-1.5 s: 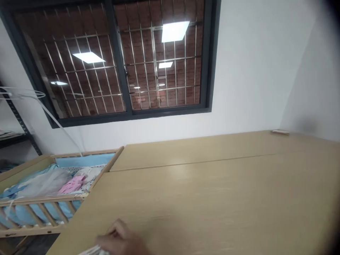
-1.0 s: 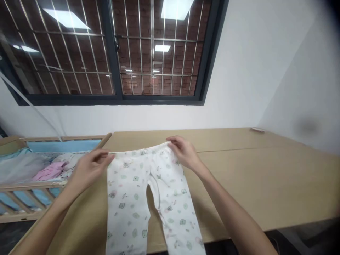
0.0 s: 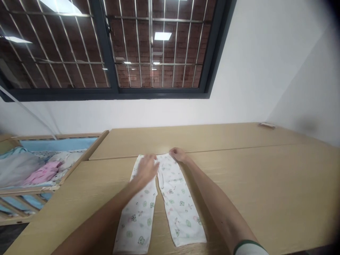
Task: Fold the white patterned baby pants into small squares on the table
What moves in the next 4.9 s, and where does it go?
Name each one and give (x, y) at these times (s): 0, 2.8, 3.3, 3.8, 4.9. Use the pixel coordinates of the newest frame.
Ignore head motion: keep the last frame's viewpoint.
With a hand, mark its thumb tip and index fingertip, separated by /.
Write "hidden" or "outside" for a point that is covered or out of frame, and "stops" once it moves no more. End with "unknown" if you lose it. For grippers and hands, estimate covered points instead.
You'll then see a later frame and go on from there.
white patterned baby pants: (159, 197) (144, 202) (142, 199) (146, 213) (148, 179)
right hand: (170, 152)/(170, 153) (139, 158)/(136, 151) outside/(142, 237) outside/(153, 253) (136, 207)/(126, 191)

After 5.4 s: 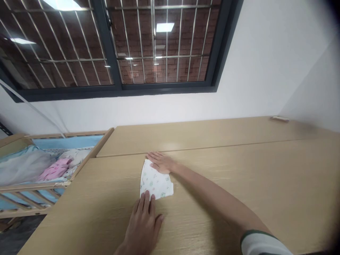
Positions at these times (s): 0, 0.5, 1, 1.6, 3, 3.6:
white patterned baby pants: (156, 181) (154, 179) (154, 171) (153, 166) (154, 161) (158, 173)
left hand: (160, 215)/(157, 195) (143, 195)/(146, 198) (145, 175)/(143, 177) (147, 163)/(142, 155) (146, 165)/(149, 163) (154, 178)/(150, 174)
right hand: (150, 165)/(146, 156) (163, 199)/(160, 183) (163, 169)/(163, 168) (161, 161)/(163, 153) (163, 158)/(160, 146) (157, 161)/(156, 155)

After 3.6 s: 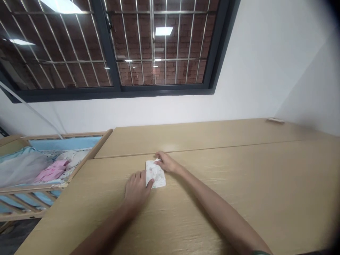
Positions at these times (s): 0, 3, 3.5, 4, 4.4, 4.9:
white patterned baby pants: (156, 174) hidden hidden (125, 251) (159, 207) (161, 193)

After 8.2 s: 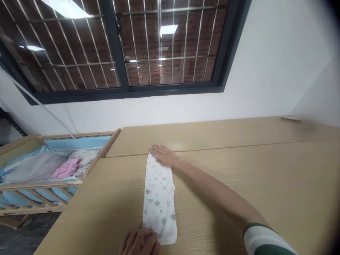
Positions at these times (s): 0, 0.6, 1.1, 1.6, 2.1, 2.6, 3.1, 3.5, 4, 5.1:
white patterned baby pants: (160, 198) (164, 207) (169, 195) (165, 183) (165, 177) (166, 185) (163, 181) (164, 175) (162, 165) (163, 166)
right hand: (155, 160)/(151, 152) outside (183, 204)/(180, 208) (168, 160)/(168, 162) (153, 208)/(142, 193) (155, 170)/(150, 160) (169, 190)/(166, 178) (177, 182)/(171, 180) (171, 161)/(171, 159) (169, 171)/(167, 156)

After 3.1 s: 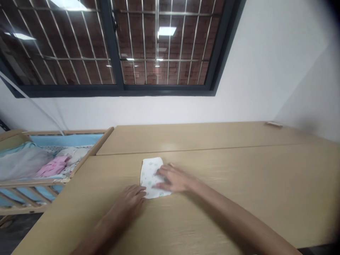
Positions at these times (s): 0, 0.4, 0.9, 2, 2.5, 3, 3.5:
white patterned baby pants: (153, 178) (154, 172) (153, 164) (154, 165) (153, 161) (157, 173) (157, 165)
left hand: (142, 196)/(147, 195) (144, 183)/(145, 183) (145, 161)/(143, 164) (152, 173)/(149, 161) (145, 163)/(148, 161) (153, 178)/(149, 169) (168, 196)/(165, 189)
right hand: (158, 187)/(156, 176) (166, 180)/(161, 178) (162, 159)/(162, 158) (159, 169)/(158, 155) (162, 158)/(159, 151) (157, 161)/(156, 153) (147, 185)/(137, 175)

